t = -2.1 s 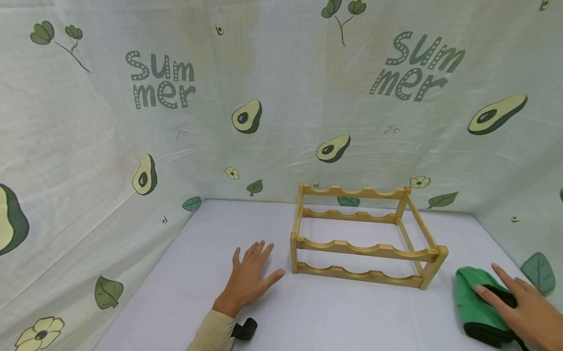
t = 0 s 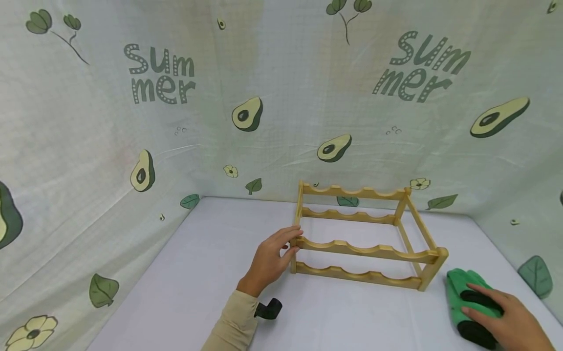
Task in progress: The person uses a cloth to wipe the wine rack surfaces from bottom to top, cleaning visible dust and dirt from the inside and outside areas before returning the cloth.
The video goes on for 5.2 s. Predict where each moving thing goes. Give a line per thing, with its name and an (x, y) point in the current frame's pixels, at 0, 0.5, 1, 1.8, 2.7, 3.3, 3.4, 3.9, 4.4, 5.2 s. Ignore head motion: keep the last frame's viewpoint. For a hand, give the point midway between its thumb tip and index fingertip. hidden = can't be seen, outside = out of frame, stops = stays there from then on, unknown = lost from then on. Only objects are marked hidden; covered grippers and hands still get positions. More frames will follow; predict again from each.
green cloth with black trim: (473, 306) (473, 305) (472, 301) (472, 297) (467, 293) (463, 291) (460, 292) (442, 305) (424, 298) (394, 281)
left hand: (302, 244) (305, 240) (308, 240) (311, 240) (314, 238) stops
right hand: (473, 302) (481, 301) (486, 299) (484, 294) (482, 288) (478, 288) (476, 290) (454, 297) (430, 289) (399, 273)

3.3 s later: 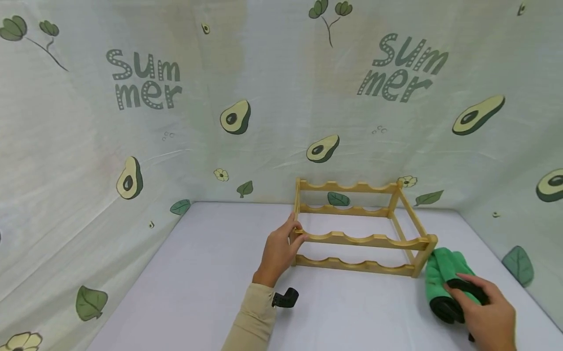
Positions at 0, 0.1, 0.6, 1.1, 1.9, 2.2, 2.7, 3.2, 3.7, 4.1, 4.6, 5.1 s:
green cloth with black trim: (449, 284) (447, 285) (431, 298) (414, 292) (384, 278) (383, 276) (379, 274) (374, 275) (364, 274) (350, 273) (331, 269) (318, 268)
right hand: (464, 281) (462, 282) (441, 290) (419, 283) (389, 270) (389, 266) (385, 265) (380, 268) (372, 267) (355, 266) (333, 264) (318, 261)

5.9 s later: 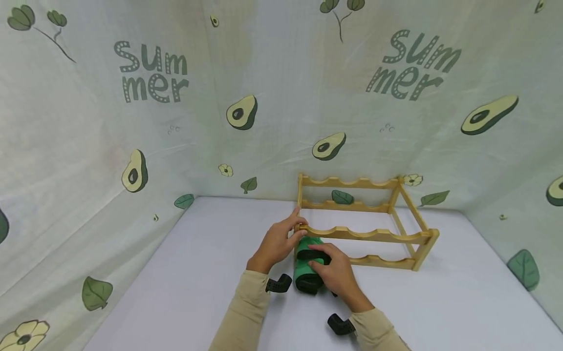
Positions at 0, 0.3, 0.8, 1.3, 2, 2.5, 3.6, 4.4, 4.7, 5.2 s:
green cloth with black trim: (310, 263) (311, 264) (315, 267) (319, 267) (336, 268) (348, 267) (375, 269) (376, 269) (381, 270) (392, 270)
right hand: (311, 257) (312, 258) (317, 262) (323, 262) (342, 264) (354, 261) (383, 263) (387, 262) (393, 263) (406, 265)

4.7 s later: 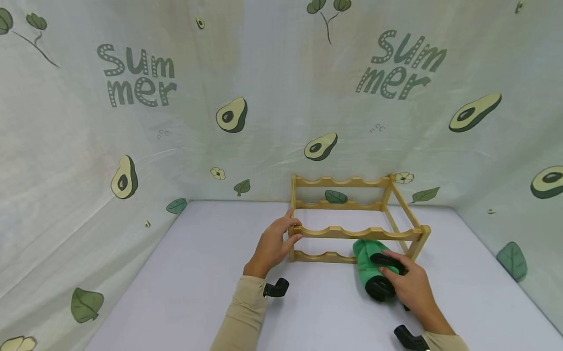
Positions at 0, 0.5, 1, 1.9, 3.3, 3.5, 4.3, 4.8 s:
green cloth with black trim: (375, 269) (386, 268) (402, 274) (420, 287) (426, 272) (429, 268) (452, 256) (437, 265)
right hand: (387, 262) (398, 264) (414, 270) (430, 285) (443, 265) (448, 263) (476, 257) (460, 264)

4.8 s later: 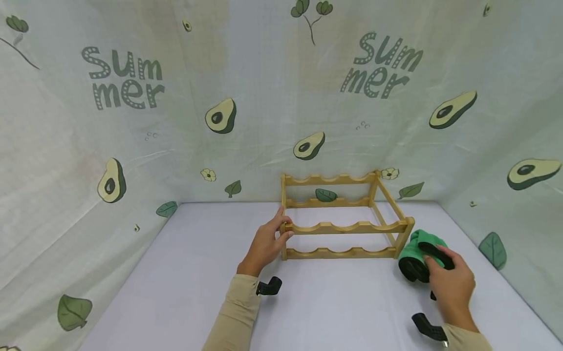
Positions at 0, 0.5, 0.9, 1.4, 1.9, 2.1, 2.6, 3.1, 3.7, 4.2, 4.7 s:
green cloth with black trim: (422, 255) (408, 254) (417, 240) (424, 231) (417, 240) (415, 246) (409, 257) (411, 253) (415, 240) (412, 236) (400, 234)
right hand: (443, 253) (430, 247) (439, 235) (446, 228) (435, 240) (432, 246) (429, 254) (429, 248) (426, 242) (415, 240) (400, 238)

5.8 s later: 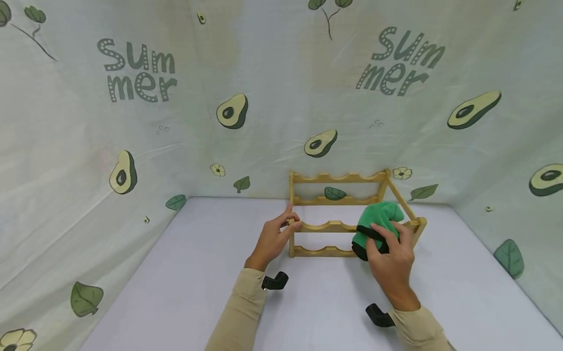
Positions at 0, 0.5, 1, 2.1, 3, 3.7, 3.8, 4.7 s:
green cloth with black trim: (376, 230) (351, 230) (346, 230) (312, 232) (329, 232) (366, 231) (371, 232) (410, 236)
right hand: (377, 235) (352, 236) (345, 242) (311, 244) (337, 242) (375, 238) (382, 239) (422, 240)

